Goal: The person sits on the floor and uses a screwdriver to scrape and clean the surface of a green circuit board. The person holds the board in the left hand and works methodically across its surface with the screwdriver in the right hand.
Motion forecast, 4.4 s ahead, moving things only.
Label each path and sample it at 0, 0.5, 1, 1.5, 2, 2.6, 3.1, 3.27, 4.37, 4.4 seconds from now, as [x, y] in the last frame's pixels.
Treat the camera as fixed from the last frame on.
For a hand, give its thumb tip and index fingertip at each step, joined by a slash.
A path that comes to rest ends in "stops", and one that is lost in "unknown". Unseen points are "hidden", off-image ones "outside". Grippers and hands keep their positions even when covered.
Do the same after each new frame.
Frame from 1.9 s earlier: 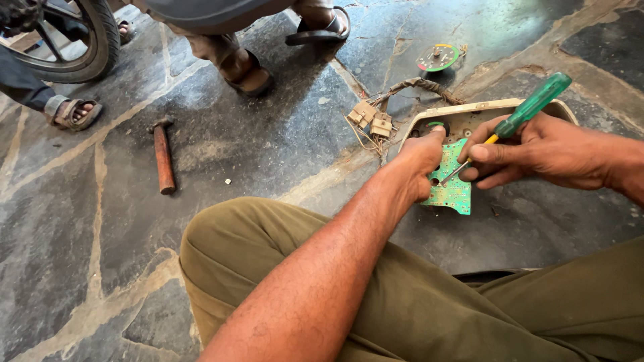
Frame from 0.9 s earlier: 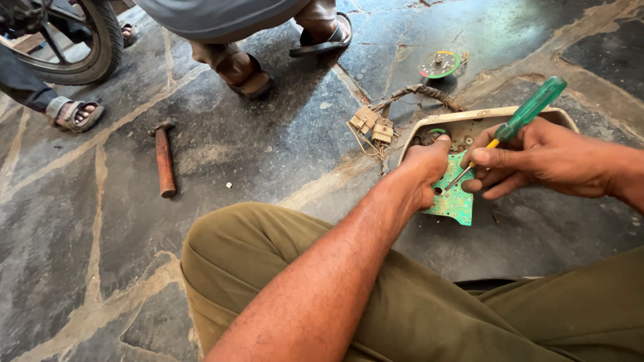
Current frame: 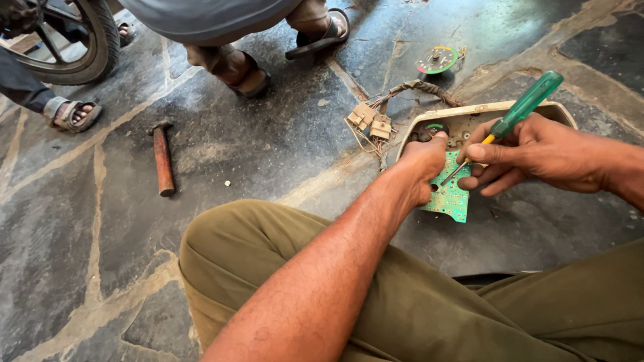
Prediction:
green circuit board: [449, 187] [448, 189] [449, 187] [449, 176] [454, 176] [460, 171] [457, 184] [456, 181] [461, 157] [461, 157]
green and yellow screwdriver: [501, 129] [499, 133] [497, 139] [518, 102] [559, 83] [553, 85] [565, 78] [565, 77] [589, 54] [589, 54]
left hand: [443, 130]/[435, 150] [443, 132]/[432, 153] [442, 128]/[439, 151] [437, 120]/[465, 142] [456, 128]/[473, 140] [473, 125]/[483, 132] [468, 128]/[478, 146] [456, 123]/[476, 147] [444, 107]/[482, 130] [441, 106]/[481, 130]
right hand: [471, 148]/[468, 158] [466, 156]/[463, 161] [464, 159]/[456, 163] [491, 115]/[477, 132] [516, 89]/[508, 91] [510, 99]/[508, 110] [530, 81]/[519, 97] [529, 78]/[520, 93] [545, 65]/[534, 78] [544, 67]/[533, 79]

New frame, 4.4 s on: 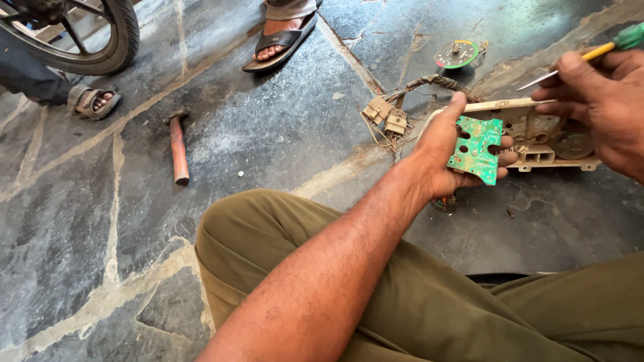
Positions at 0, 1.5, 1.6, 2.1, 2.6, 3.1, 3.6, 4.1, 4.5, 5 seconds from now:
green and yellow screwdriver: [619, 43] [577, 60] [575, 61] [575, 60] [573, 60] [572, 60] [562, 67] [541, 80] [543, 78] [537, 81]
left hand: [458, 97]/[499, 123] [444, 101]/[494, 118] [444, 100]/[494, 120] [444, 101]/[478, 121] [445, 100]/[479, 121] [445, 100]/[499, 116] [445, 100]/[492, 116] [448, 97]/[483, 117] [448, 97]/[498, 115] [449, 99]/[496, 115]
right hand: [569, 56]/[556, 69] [538, 78]/[525, 93] [535, 80]/[522, 93] [535, 80]/[523, 92] [534, 83]/[523, 93] [532, 84]/[522, 94] [518, 95]/[514, 102] [505, 110]/[502, 118] [504, 109]/[500, 114] [501, 113]/[498, 117]

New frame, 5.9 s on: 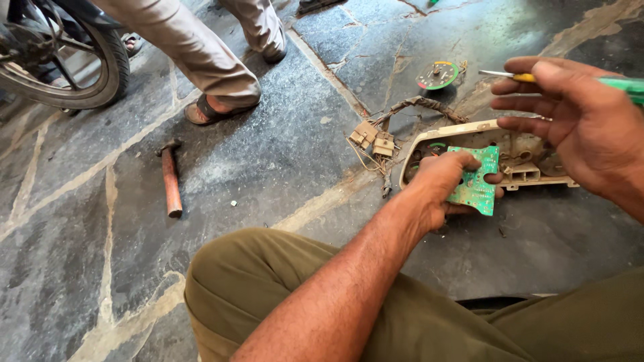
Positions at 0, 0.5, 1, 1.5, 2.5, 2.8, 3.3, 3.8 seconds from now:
green circuit board: [474, 179] [477, 179] [485, 174] [489, 179] [484, 178] [483, 176] [487, 181] [494, 176]
green and yellow screwdriver: [584, 82] [612, 58] [604, 51] [617, 51] [603, 59] [608, 57] [615, 48] [614, 52]
left hand: [476, 162]/[488, 162] [472, 180]/[481, 167] [475, 173]/[505, 163] [489, 146]/[506, 164] [489, 153]/[499, 164] [487, 162]/[496, 164] [477, 183]/[495, 175] [486, 169]/[498, 171]
right hand: [546, 72]/[514, 70] [619, 47]/[584, 39] [612, 41]/[575, 31] [629, 35]/[575, 29] [614, 48]/[572, 40] [620, 45]/[574, 35] [623, 40]/[574, 26] [617, 41]/[568, 29]

